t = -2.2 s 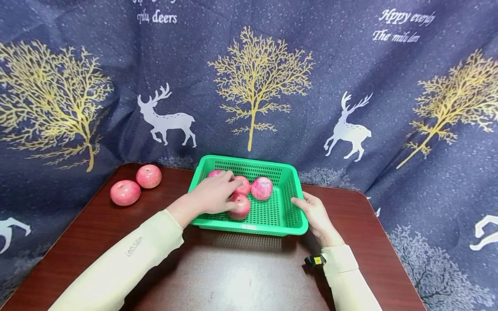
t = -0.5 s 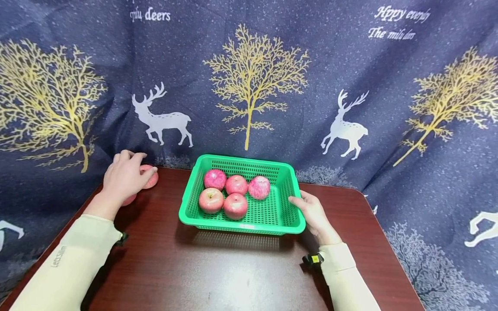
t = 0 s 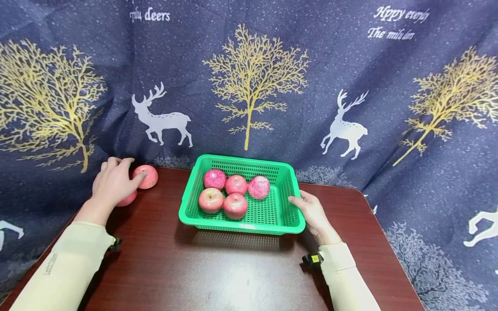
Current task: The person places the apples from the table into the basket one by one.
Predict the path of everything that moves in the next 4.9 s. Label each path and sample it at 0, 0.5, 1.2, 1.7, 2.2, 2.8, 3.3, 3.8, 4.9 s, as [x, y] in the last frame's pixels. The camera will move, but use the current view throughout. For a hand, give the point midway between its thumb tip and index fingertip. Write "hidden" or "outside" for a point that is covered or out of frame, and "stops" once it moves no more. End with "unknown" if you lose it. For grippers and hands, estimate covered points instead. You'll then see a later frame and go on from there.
red apple: [124, 194] [124, 194] [124, 194] [122, 193] [123, 193] [122, 193] [124, 192] [124, 189] [135, 176]
left hand: [136, 166] [136, 171] [137, 181] [133, 185] [132, 188] [129, 189] [130, 190] [129, 186] [143, 172]

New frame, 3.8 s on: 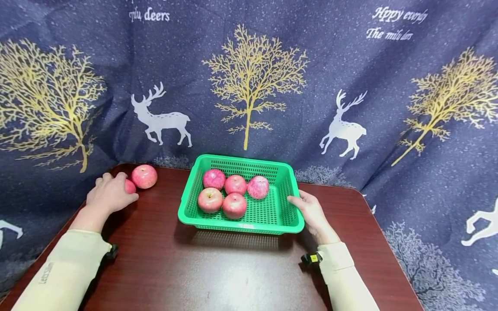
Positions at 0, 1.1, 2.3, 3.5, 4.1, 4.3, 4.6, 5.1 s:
red apple: [123, 189] [134, 175] [150, 162] [175, 157] [188, 159] [192, 160] [198, 161] [208, 162]
left hand: [129, 186] [143, 171] [152, 160] [178, 155] [192, 156] [197, 157] [203, 159] [212, 161]

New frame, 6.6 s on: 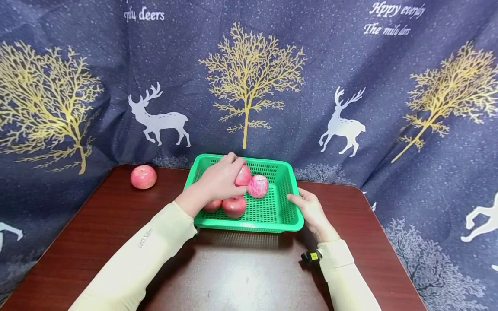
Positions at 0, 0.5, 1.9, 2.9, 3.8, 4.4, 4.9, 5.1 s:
red apple: [239, 175] [253, 185] [263, 201] [260, 206] stops
left hand: [245, 176] [260, 184] [268, 202] [264, 212] stops

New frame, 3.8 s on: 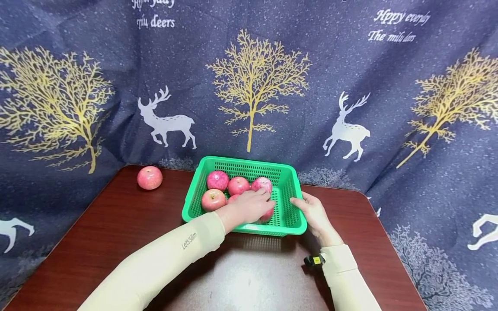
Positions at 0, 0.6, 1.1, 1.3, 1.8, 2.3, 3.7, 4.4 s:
left hand: [265, 211] [268, 209] [270, 208] [269, 211] [266, 204] [253, 171] [192, 148] [173, 153]

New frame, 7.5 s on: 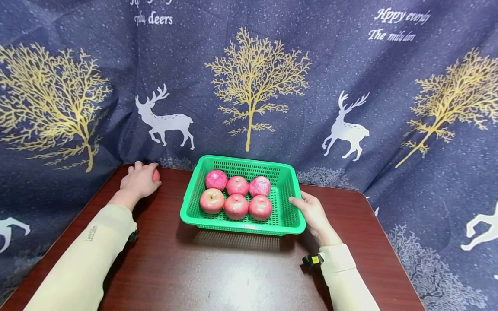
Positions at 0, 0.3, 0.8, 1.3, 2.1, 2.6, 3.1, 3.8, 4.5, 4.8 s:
red apple: [148, 175] [150, 174] [159, 164] [168, 159] [191, 155] [200, 156] [209, 159] [220, 163] [229, 167] [231, 170]
left hand: [156, 173] [157, 172] [166, 161] [175, 154] [197, 150] [208, 152] [216, 155] [227, 159] [237, 163] [239, 165]

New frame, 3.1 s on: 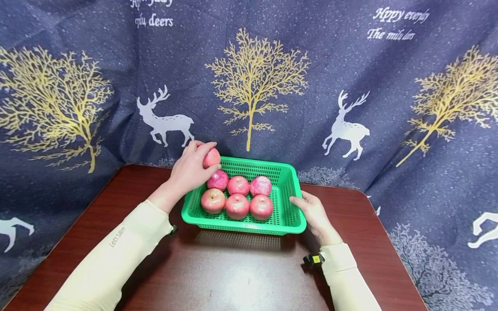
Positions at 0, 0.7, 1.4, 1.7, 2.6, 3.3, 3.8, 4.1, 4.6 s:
red apple: [209, 159] [220, 163] [229, 167] [232, 169] [241, 174] [249, 181] [256, 185] [259, 188] [263, 192]
left hand: [217, 155] [227, 159] [238, 163] [240, 165] [249, 170] [258, 179] [262, 181] [264, 186] [270, 191]

